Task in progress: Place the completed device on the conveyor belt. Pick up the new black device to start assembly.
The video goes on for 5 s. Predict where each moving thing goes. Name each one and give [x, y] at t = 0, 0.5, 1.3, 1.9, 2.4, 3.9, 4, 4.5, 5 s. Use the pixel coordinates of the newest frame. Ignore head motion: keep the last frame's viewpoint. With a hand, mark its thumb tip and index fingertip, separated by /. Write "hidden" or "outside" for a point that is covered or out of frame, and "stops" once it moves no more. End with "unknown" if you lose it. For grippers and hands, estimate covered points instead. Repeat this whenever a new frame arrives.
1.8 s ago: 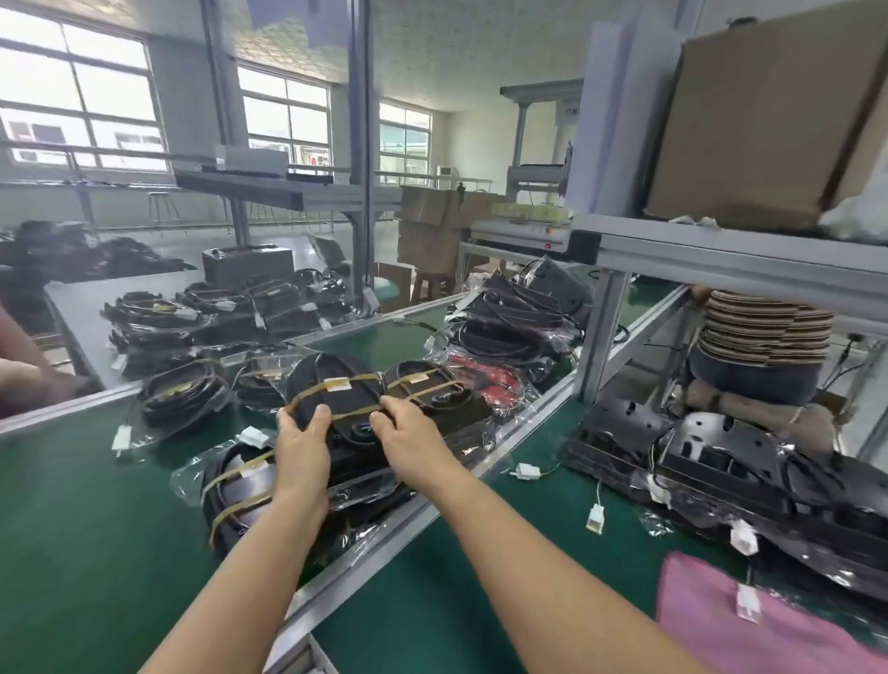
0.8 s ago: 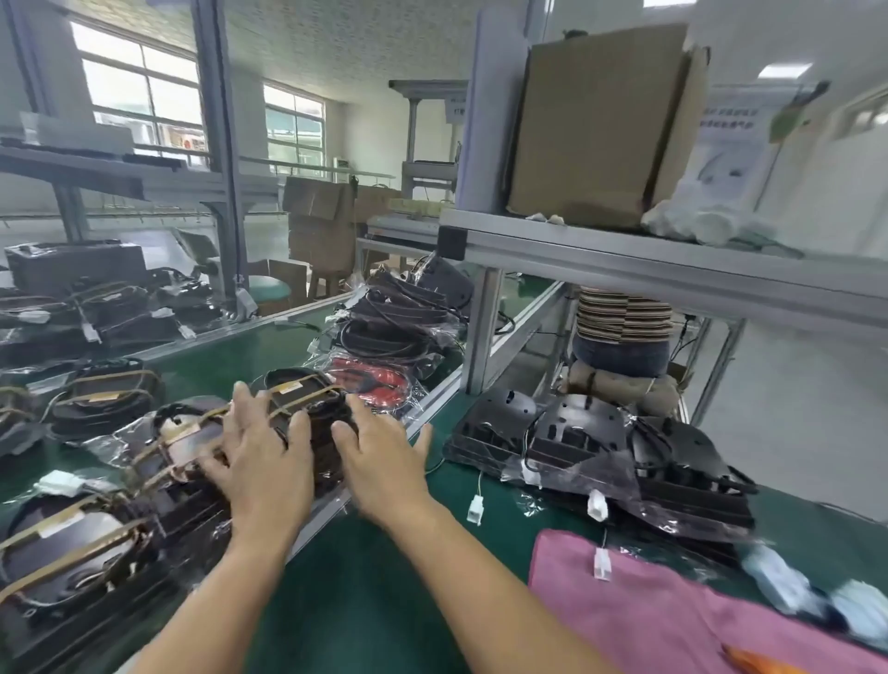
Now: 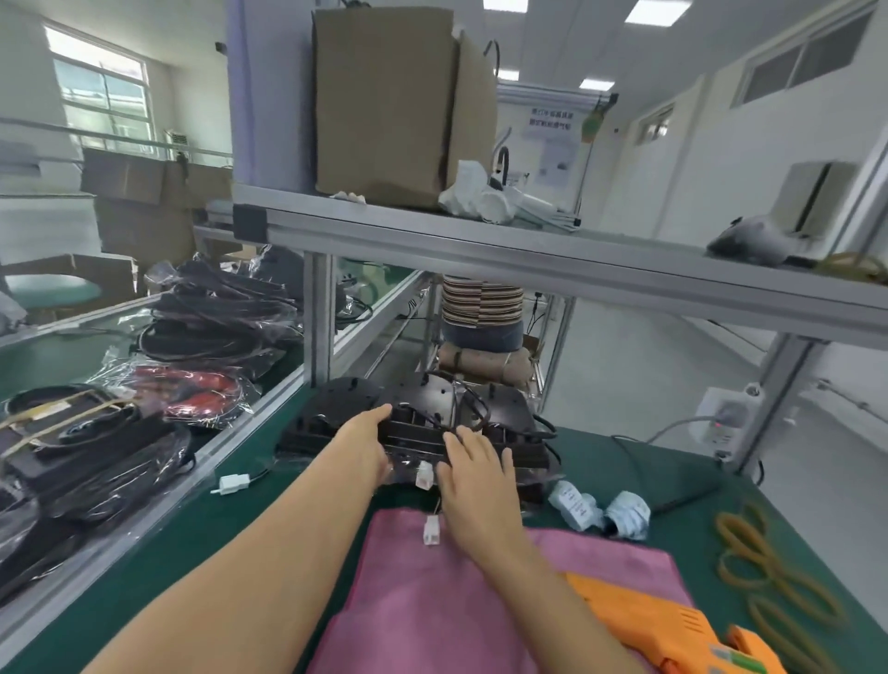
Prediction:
black device with cable and white connector: [423, 424] [407, 424] [518, 642] outside stops
small white label: hidden hidden hidden hidden hidden [613, 491] [611, 492] [616, 498] [582, 589]
curled pale blue strip of labels: [576, 506] [576, 506] [576, 506] [574, 507] [582, 505] [602, 524] [603, 527] [615, 525] [586, 517]
left hand: [402, 405]/[402, 424] [394, 406]/[387, 415] outside/[522, 670] [533, 609]/[487, 605] [568, 514]/[583, 524] [614, 504]/[609, 475] [615, 507]/[614, 481] [623, 503]/[611, 520] [530, 508]/[545, 482]
right hand: [441, 452]/[444, 422] [440, 435]/[432, 470] [556, 560]/[540, 553] [596, 487]/[595, 510] [591, 504]/[591, 520] [616, 509]/[609, 502] [615, 513]/[609, 506] [629, 499]/[626, 502] [581, 576]/[594, 601]

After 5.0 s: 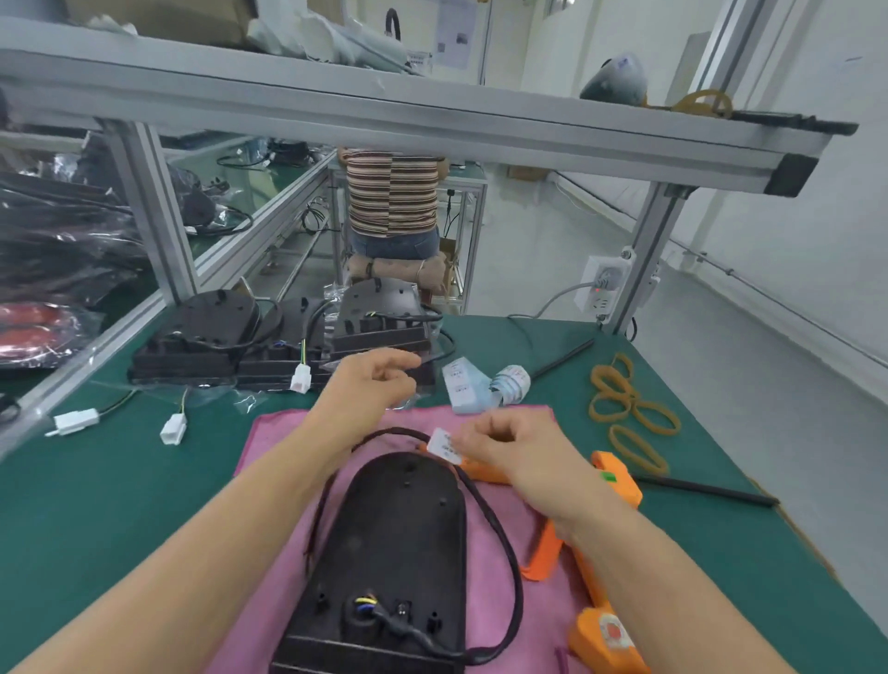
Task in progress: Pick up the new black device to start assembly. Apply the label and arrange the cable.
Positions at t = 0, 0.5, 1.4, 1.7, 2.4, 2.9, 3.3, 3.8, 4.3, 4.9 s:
black device with cable and white connector: [386, 563] [387, 574] [388, 577] [395, 583] [415, 582] [400, 578] [405, 576] [410, 583] [425, 463] [398, 432]
small white label: [445, 446] [400, 504] [404, 504] [404, 504] [433, 506] [428, 503] [424, 502] [410, 500] [441, 403] [424, 378]
left hand: [407, 387]/[421, 361] [363, 482]/[375, 449] [371, 543]/[353, 503] [374, 542]/[379, 496] [450, 627]/[413, 497] [434, 481]/[437, 423] [412, 451]/[428, 447] [387, 450]/[400, 452] [333, 392]/[354, 376] [361, 424]/[365, 420]
right hand: [447, 436]/[455, 454] [398, 485]/[417, 513] [487, 626]/[516, 656] [463, 542]/[467, 552] [457, 529]/[455, 492] [457, 500]/[444, 457] [449, 509]/[476, 507] [415, 524]/[443, 525] [452, 426]/[477, 406] [436, 388]/[451, 393]

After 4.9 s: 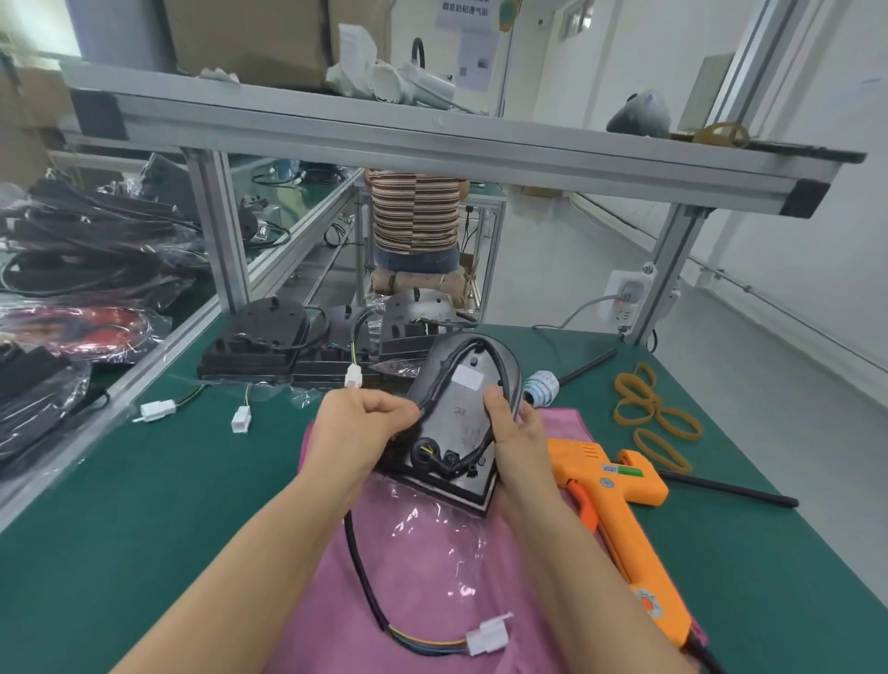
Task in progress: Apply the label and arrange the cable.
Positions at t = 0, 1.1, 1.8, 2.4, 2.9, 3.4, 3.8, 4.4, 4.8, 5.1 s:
black device with cable and white connector: [451, 421] [464, 420] [434, 446] [439, 445] [432, 444] [418, 439] [398, 438] [420, 487] [409, 480] [410, 478]
small white label: [468, 377] [478, 377] [440, 405] [448, 403] [434, 400] [416, 397] [395, 389] [428, 438] [421, 431] [423, 430]
left hand: [418, 414]/[423, 409] [419, 438]/[436, 442] [401, 495]/[417, 454] [409, 500]/[434, 422] [416, 495]/[427, 434] [403, 469]/[396, 455] [375, 459]/[369, 454] [400, 517]/[412, 494] [391, 502]/[393, 497] [384, 508]/[402, 482]
right hand: [480, 386]/[490, 392] [490, 386]/[496, 393] [461, 394]/[452, 412] [451, 371]/[456, 368] [407, 421]/[455, 372] [406, 665]/[414, 628] [521, 501]/[507, 497] [471, 479]/[484, 422] [454, 465]/[467, 508] [443, 489]/[464, 500]

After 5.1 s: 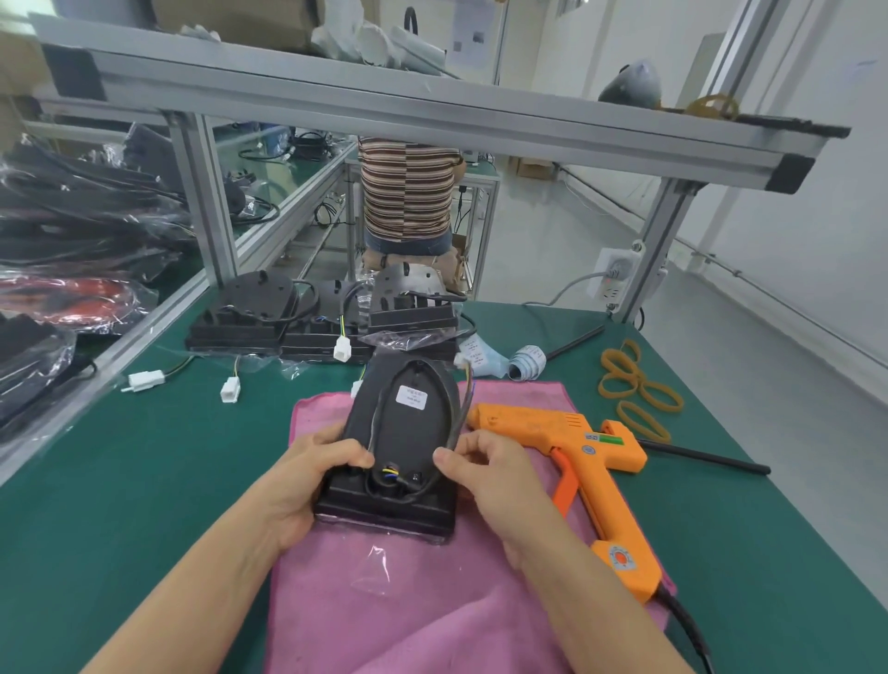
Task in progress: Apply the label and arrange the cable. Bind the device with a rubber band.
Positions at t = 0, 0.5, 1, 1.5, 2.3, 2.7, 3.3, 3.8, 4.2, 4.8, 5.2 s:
black device with cable and white connector: [397, 442] [399, 442] [409, 440] [386, 463] [409, 490] [412, 499] [418, 487] [415, 485] [397, 479] [414, 471] [408, 475]
small white label: [411, 397] [410, 393] [415, 395] [391, 415] [411, 435] [419, 443] [419, 442] [416, 437] [391, 430] [415, 421] [405, 422]
tan rubber band: [644, 422] [644, 422] [644, 422] [644, 422] [644, 422] [644, 422] [593, 390] [545, 360] [536, 385] hidden hidden
left hand: [372, 470]/[390, 447] [372, 476]/[397, 451] [415, 528]/[406, 416] [385, 417]/[393, 412] [398, 431]/[408, 405] [416, 433]/[423, 403] [413, 437]/[425, 407] [406, 437]/[421, 387] [376, 429]/[398, 378] [404, 419]/[411, 361] [392, 420]/[406, 368]
right hand: [430, 453]/[449, 463] [419, 453]/[429, 436] [430, 458]/[422, 443] [422, 492]/[415, 455] [446, 420]/[458, 392] [449, 433]/[455, 400] [624, 416]/[625, 412] [545, 359]/[553, 363] [509, 398]/[501, 370] [463, 396]/[431, 401] [458, 425]/[439, 426]

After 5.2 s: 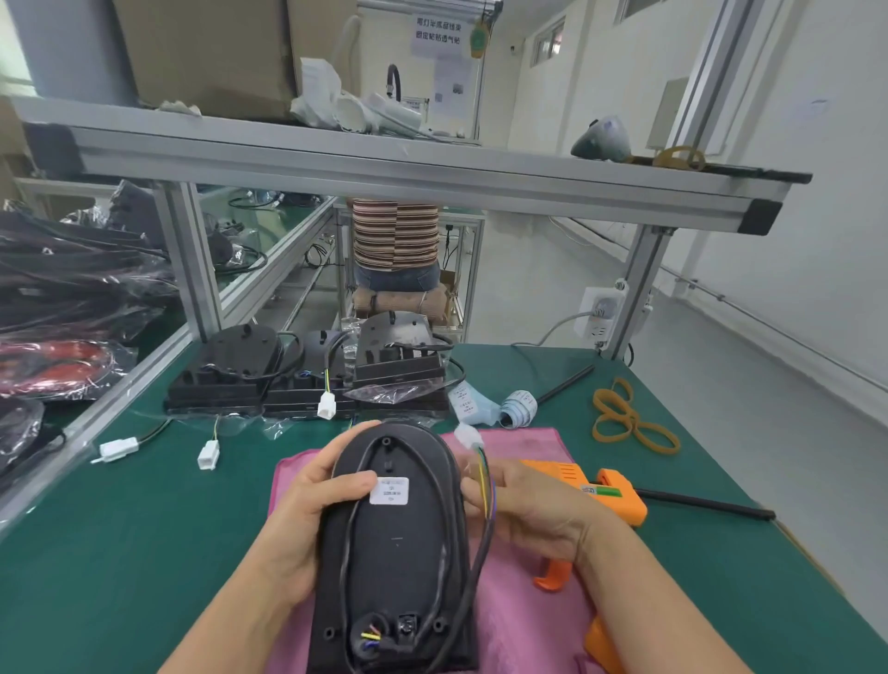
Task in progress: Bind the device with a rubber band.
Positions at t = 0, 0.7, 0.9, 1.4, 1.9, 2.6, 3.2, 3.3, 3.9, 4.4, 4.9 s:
black device with cable and white connector: [394, 550] [404, 548] [400, 544] [393, 553] [402, 551] [411, 539] [388, 516] [391, 517] [390, 527] [393, 509] [389, 493]
small white label: [390, 491] [410, 492] [404, 488] [393, 489] [410, 499] [418, 482] [383, 457] [390, 459] [400, 467] [386, 453] [366, 434]
tan rubber band: hidden [454, 448] [451, 443] [440, 450] [416, 437] [393, 497] [390, 465] [395, 469] [404, 476] [387, 459] [369, 441]
left hand: [376, 490]/[390, 430] [405, 488]/[408, 426] [424, 441]/[412, 387] [454, 432]/[432, 403] [389, 396]/[384, 398] [360, 495]/[342, 480] [379, 504]/[387, 481] [385, 504]/[390, 485] [391, 506]/[393, 486] [391, 479]/[389, 473] [372, 460]/[358, 448]
right hand: [445, 495]/[427, 490] [418, 482]/[409, 459] [414, 487]/[411, 460] [398, 477]/[408, 459] [418, 492]/[414, 437] [429, 484]/[428, 433] [464, 466]/[458, 444] [452, 475]/[443, 455] [474, 476]/[476, 481] [567, 420]/[558, 437] [436, 574]/[458, 657]

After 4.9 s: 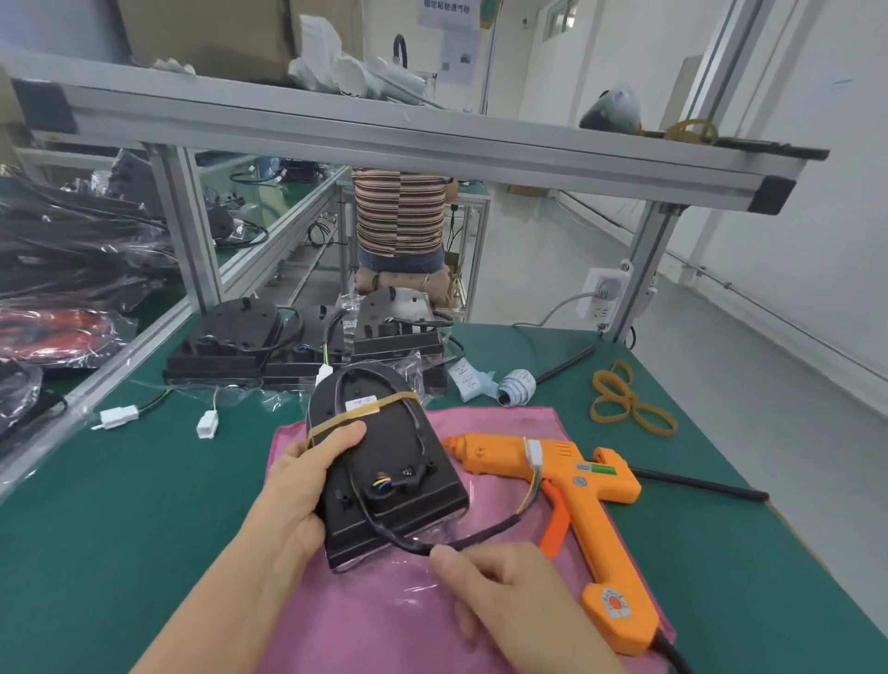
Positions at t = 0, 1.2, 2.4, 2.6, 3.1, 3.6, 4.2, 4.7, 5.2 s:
black device with cable and white connector: [384, 463] [407, 470] [408, 460] [403, 465] [381, 462] [388, 465] [410, 438] [388, 423] [396, 424]
small white label: [362, 404] [401, 415] [405, 412] [402, 411] [375, 403] [384, 406] [393, 371] [370, 357] [392, 371]
tan rubber band: [364, 410] [401, 423] [406, 419] [402, 419] [377, 411] [386, 412] [400, 377] [378, 363] [390, 381]
left hand: [368, 431]/[355, 420] [398, 452]/[386, 425] [425, 519]/[403, 463] [403, 506]/[390, 461] [365, 474]/[374, 469] [370, 470]/[373, 467] [382, 438]/[403, 459] [355, 440]/[384, 448] [377, 457]/[378, 427]
right hand: [427, 541]/[447, 619] [456, 469]/[477, 491] [427, 448]/[418, 446] [429, 449]/[417, 444] [487, 407]/[491, 437] [606, 411]/[603, 400] [450, 441]/[439, 470] [480, 430]/[479, 480] [462, 464]/[408, 466]

